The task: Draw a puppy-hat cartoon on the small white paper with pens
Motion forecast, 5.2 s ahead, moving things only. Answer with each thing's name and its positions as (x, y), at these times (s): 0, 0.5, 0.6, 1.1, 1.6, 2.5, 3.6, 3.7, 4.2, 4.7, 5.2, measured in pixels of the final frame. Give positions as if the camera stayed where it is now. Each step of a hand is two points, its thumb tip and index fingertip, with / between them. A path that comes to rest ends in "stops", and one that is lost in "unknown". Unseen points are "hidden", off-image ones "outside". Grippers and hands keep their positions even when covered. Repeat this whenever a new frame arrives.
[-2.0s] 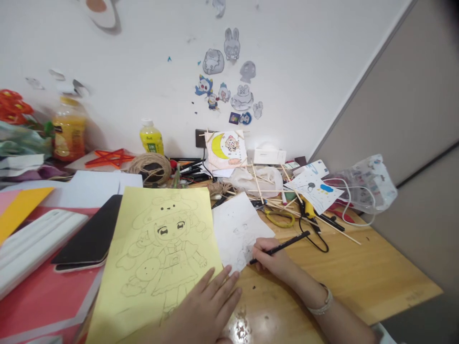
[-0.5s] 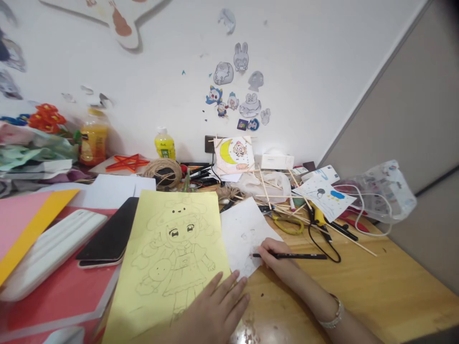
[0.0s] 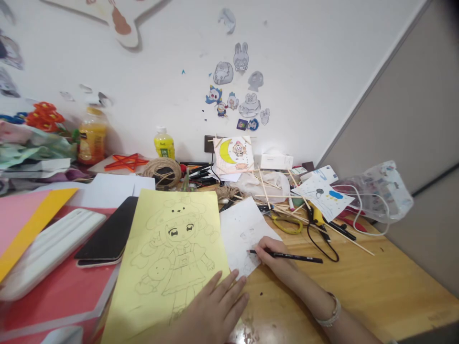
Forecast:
black pencil: (285, 256) (283, 259) (283, 258) (283, 254) (284, 255) (288, 248) (290, 247) (293, 245) (287, 255) (278, 265) (306, 256)
small white drawing paper: (245, 234) (245, 234) (245, 234) (245, 234) (245, 234) (246, 233) (246, 234) (246, 233) (243, 234) (247, 238) (252, 241)
yellow sheet with cartoon girl drawing: (172, 264) (172, 264) (172, 264) (172, 264) (172, 264) (172, 264) (172, 264) (172, 264) (169, 254) (164, 247) (169, 253)
left hand: outside/(247, 298) (235, 343)/(254, 299) outside/(253, 299) (233, 343)/(252, 298) (228, 343)/(252, 299) outside/(251, 299) outside/(250, 300) (233, 338)/(247, 297) (226, 303)/(223, 258) (212, 274)/(212, 243) (202, 256)/(202, 234)
right hand: (255, 246)/(262, 260) (254, 248)/(260, 259) (254, 248)/(260, 259) (254, 247)/(261, 259) (255, 245)/(261, 256) (264, 244)/(270, 256) (266, 244)/(273, 257) (268, 241)/(274, 254) (266, 234)/(262, 229) (265, 239)/(260, 234) (294, 224)/(288, 221)

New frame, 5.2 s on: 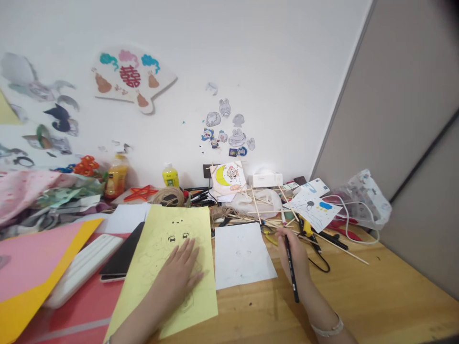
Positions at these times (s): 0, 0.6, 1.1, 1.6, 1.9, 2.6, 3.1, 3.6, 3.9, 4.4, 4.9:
black pencil: (291, 266) (290, 263) (292, 268) (299, 267) (296, 269) (299, 269) (298, 269) (297, 269) (281, 253) (270, 256) (273, 252)
left hand: (200, 272)/(201, 251) (283, 307)/(282, 291) (280, 305)/(279, 289) (294, 336)/(278, 293) (295, 335)/(280, 293) (295, 334)/(278, 294) (296, 334)/(281, 293) (295, 332)/(282, 294) (294, 332)/(280, 291) stops
right hand: (279, 236)/(274, 234) (279, 236)/(278, 231) (277, 237)/(273, 233) (272, 237)/(268, 239) stops

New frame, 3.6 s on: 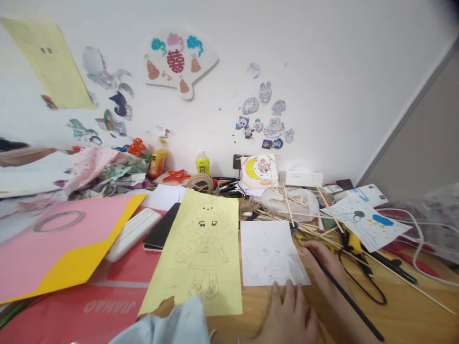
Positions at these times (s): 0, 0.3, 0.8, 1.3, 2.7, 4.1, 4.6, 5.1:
black pencil: (341, 289) (320, 265) (305, 263) (308, 261) (309, 258) (346, 269) (350, 278) (346, 277)
small white drawing paper: (271, 252) (270, 252) (269, 253) (268, 253) (268, 254) (266, 266) (271, 269) (272, 267)
left hand: outside/(312, 307) outside/(311, 304) outside/(315, 302) outside/(313, 303) outside/(311, 306) (308, 324)/(308, 301) outside/(313, 308) (312, 323)/(316, 308)
right hand: (304, 247)/(301, 246) (286, 255)/(295, 275) (281, 260)/(291, 276) (284, 258)/(291, 273) (289, 258)/(301, 272) (307, 241)/(302, 249) stops

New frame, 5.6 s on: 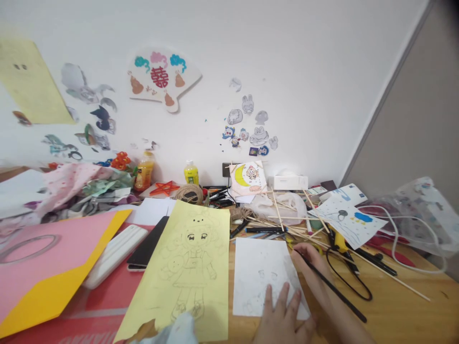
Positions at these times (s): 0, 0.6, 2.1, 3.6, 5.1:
black pencil: (328, 284) (328, 284) (337, 267) (305, 286) (327, 282)
small white drawing paper: (267, 276) (267, 277) (267, 274) (257, 266) (257, 266)
left hand: (310, 334)/(315, 320) outside/(314, 331) outside outside/(314, 327) outside/(309, 318)
right hand: (293, 250)/(293, 251) (299, 249)/(298, 245) (305, 244)/(299, 243) (283, 263)/(274, 258) (285, 257)/(287, 270)

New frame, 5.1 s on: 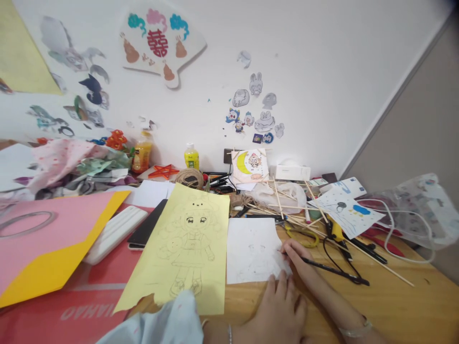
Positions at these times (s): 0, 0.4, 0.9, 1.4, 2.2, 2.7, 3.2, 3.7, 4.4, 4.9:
black pencil: (323, 267) (320, 262) (315, 260) (312, 260) (316, 257) (311, 263) (311, 258) (311, 256) stops
left hand: (316, 343)/(301, 296) (312, 341)/(301, 297) (314, 341)/(301, 294) (317, 343)/(302, 294) (308, 338)/(302, 294) (318, 340)/(302, 292) stops
right hand: (284, 242)/(284, 254) (283, 242)/(282, 252) (280, 246)/(288, 259) (280, 247)/(292, 261) (284, 248)/(293, 259) (280, 251)/(289, 264) (279, 251)/(287, 264) (280, 249)/(291, 262) (285, 248)/(293, 259) (285, 248)/(293, 258)

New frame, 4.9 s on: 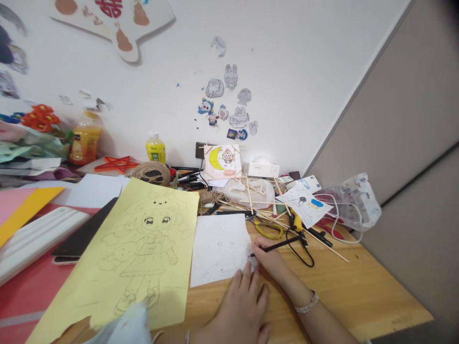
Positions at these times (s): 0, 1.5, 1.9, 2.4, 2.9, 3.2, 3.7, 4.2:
black pencil: (276, 246) (261, 264) (277, 261) (272, 263) (284, 243) (248, 232) stops
small white drawing paper: (221, 248) (227, 254) (237, 263) (242, 266) (250, 268) (247, 271) stops
left hand: (275, 330)/(266, 286) (272, 303)/(266, 297) (264, 284)/(258, 272) (275, 292)/(269, 279) (265, 294)/(266, 284) (265, 296)/(266, 286) (267, 304)/(268, 285) (271, 314)/(268, 284)
right hand: (252, 244)/(259, 253) (248, 247)/(241, 233) (257, 245)/(251, 240) (254, 245)/(246, 241) (249, 236)/(251, 244) (223, 238)/(232, 247) (226, 238)/(232, 245) (228, 239)/(234, 244)

